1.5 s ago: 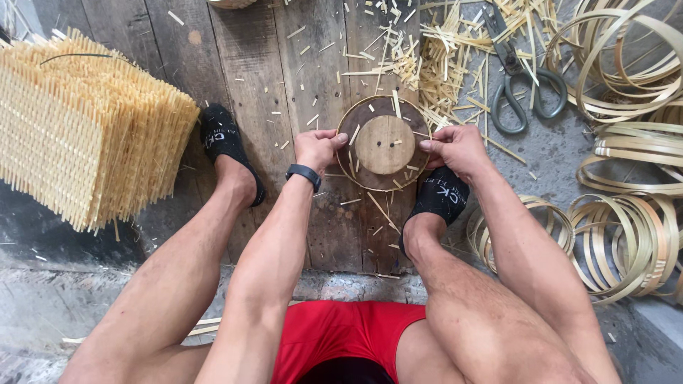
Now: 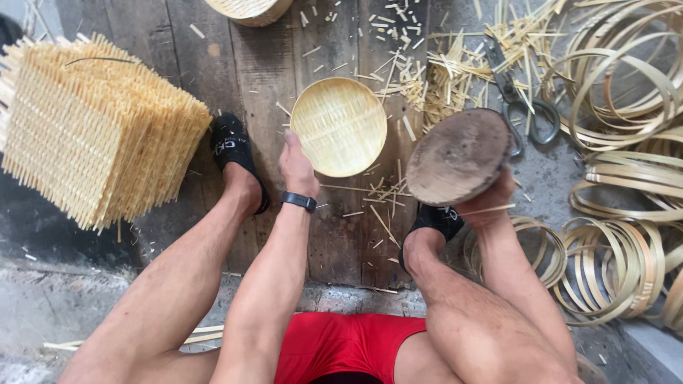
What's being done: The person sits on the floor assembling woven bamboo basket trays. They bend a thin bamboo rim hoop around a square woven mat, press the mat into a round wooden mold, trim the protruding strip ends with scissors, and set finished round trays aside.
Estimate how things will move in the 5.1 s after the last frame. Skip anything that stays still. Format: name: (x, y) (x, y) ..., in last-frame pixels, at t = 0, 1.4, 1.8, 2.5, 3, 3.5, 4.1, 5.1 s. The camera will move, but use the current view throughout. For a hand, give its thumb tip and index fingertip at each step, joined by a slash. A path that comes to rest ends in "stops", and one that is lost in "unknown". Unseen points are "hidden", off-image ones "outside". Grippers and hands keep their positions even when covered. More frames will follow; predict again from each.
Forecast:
round wooden mold: (459, 157) (453, 177) (452, 176) (378, 124) (372, 127) (372, 127) hidden hidden
round woven bamboo tray: (338, 127) outside outside outside stops
woven bamboo mat: (62, 133) (62, 133) (62, 133) (62, 133) (40, 122) outside (369, 136) (361, 143)
left hand: (289, 132)/(304, 124) outside (256, 2)/outside (338, 106)/(338, 96) (125, 157)/(52, 101) outside (332, 145)/(311, 126) (249, 109)/(224, 96)
right hand: (502, 155)/(464, 135) (492, 170)/(456, 161) (490, 171)/(456, 161) (411, 122)/(395, 127) (402, 190)/(409, 173) (492, 112)/(500, 111) (406, 142)/(412, 135) (595, 140)/(596, 147)

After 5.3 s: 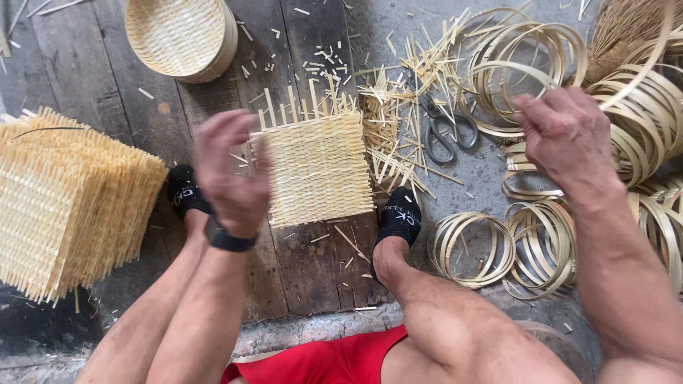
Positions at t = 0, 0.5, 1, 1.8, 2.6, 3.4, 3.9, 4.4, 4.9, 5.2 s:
woven bamboo mat: (314, 169) (314, 169) (314, 169) (314, 169) (314, 169) (314, 169) (314, 169) (309, 165) (316, 154) (305, 163)
thin bamboo rim hoop: (608, 43) (386, 215) (318, 137) (325, 160) (318, 160) (319, 159) (323, 158) (320, 163) (327, 159) (319, 168)
left hand: (264, 137)/(254, 123) (323, 162)/(339, 155) (228, 125)/(259, 129) (249, 134)/(257, 162) (278, 165)/(272, 155) (281, 165)/(272, 161) (283, 165)/(275, 161) (286, 154)/(280, 150) (314, 126)/(317, 124) (312, 124)/(314, 125)
right hand: (514, 120)/(512, 113) (361, 169)/(355, 147) (359, 217)/(346, 218) (374, 76)/(380, 112) (357, 149)/(360, 142) (358, 146)/(362, 140) (362, 145)/(366, 140) (332, 178)/(335, 137) (309, 205)/(298, 170) (315, 150)/(315, 132)

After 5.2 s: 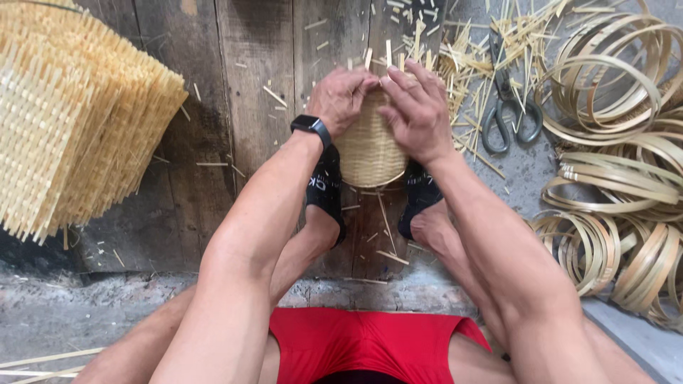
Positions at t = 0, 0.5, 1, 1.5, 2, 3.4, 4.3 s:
round wooden mold: hidden hidden (389, 107) (383, 123) (387, 131) (391, 142) (389, 137)
woven bamboo mat: (371, 133) (371, 134) (401, 130) (387, 126) (391, 132) (394, 144) (390, 138)
large metal scissors: (506, 96) (506, 96) (506, 96) (495, 104) (480, 158) (450, 129) (445, 122)
left hand: (376, 81)/(374, 81) (361, 74)/(355, 70) (380, 148)/(382, 148) (405, 147)/(387, 92) (404, 152)/(396, 95) (384, 173)/(410, 121) (395, 168)/(407, 116)
right hand: (375, 115)/(380, 94) (417, 70)/(401, 73) (544, 144)/(545, 147) (488, 137)/(512, 117) (459, 178)/(473, 177) (461, 138)/(482, 130) (454, 140)/(473, 136)

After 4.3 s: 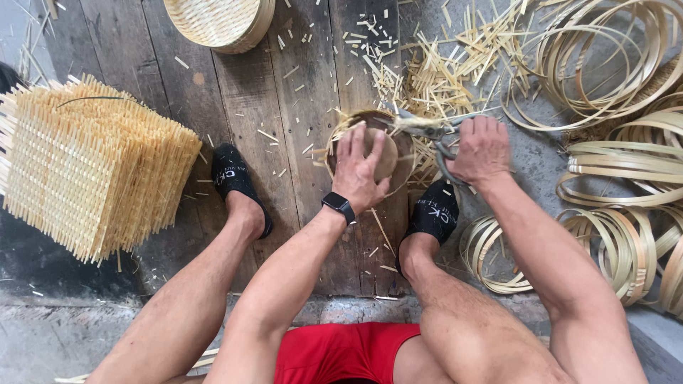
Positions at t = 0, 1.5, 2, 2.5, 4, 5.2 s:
round wooden mold: (372, 153) (372, 153) (374, 155) (372, 151) (372, 157) (371, 168)
large metal scissors: (438, 131) (431, 130) (429, 128) (433, 129) (434, 133) (489, 98)
bunch of bamboo trimmings: (448, 75) (448, 75) (448, 75) (448, 75) (448, 75) (453, 50)
left hand: (386, 181)/(384, 130) (397, 167)/(358, 125) (388, 181)/(378, 128) (378, 187)/(383, 134) (380, 193)/(398, 157) (395, 51)/(365, 51)
right hand: (450, 146)/(469, 140) (450, 147)/(467, 135) (453, 140)/(464, 130) (452, 136)/(467, 133) (458, 135)/(470, 135) (497, 114)/(515, 106)

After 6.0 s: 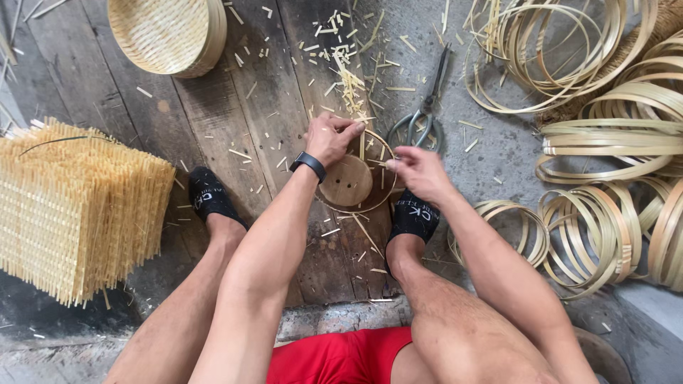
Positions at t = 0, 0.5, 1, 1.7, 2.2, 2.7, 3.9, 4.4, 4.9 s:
round wooden mold: (353, 173) (352, 171) (351, 171) (348, 156) (360, 155) (406, 167) (420, 165) (425, 164) (343, 133)
woven bamboo mat: (355, 171) (354, 169) (352, 168) (348, 156) (335, 150) (301, 153) outside outside (136, 17)
thin bamboo rim hoop: (355, 171) (354, 169) (352, 168) (348, 156) (341, 153) (301, 153) outside outside (136, 17)
left hand: (360, 127)/(352, 124) (341, 118)/(338, 112) (318, 159)/(314, 157) (333, 185)/(334, 181) (329, 174)/(322, 150) (254, 142)/(266, 144) (182, 47)/(190, 34) (183, 48)/(187, 33) (299, 127)/(301, 119)
right hand: (394, 163)/(400, 151) (387, 162)/(393, 157) (390, 163)/(390, 160) (383, 172)/(387, 172) (347, 179)/(380, 134) (434, 172)/(410, 167) (452, 169)/(432, 159) (455, 165)/(434, 158) (383, 126)/(360, 128)

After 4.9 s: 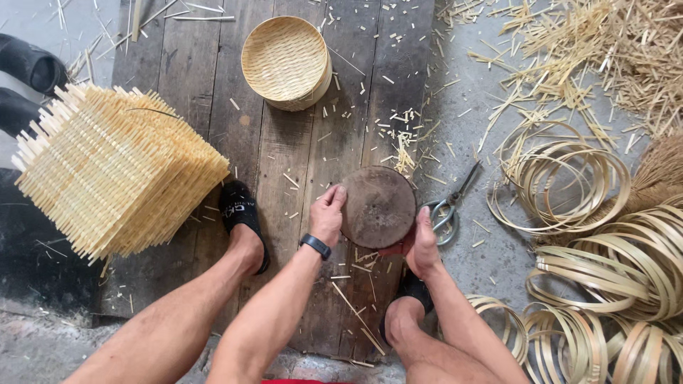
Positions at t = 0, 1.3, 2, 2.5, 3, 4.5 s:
round wooden mold: (378, 207) (364, 196) hidden hidden hidden hidden
woven bamboo mat: (83, 173) (79, 146) (368, 210) (363, 212) stops
thin bamboo rim hoop: hidden hidden hidden hidden (567, 193) (435, 335)
left hand: (345, 189)/(346, 183) (90, 185)/(80, 158) (358, 265)/(372, 238) (322, 208)/(316, 203) (292, 192)/(269, 177) (377, 200)/(377, 262)
right hand: (418, 214)/(396, 208) (403, 233)/(396, 229) (402, 215)/(403, 205) (393, 222)/(398, 215) (536, 216)/(548, 216) (394, 286)/(397, 275)

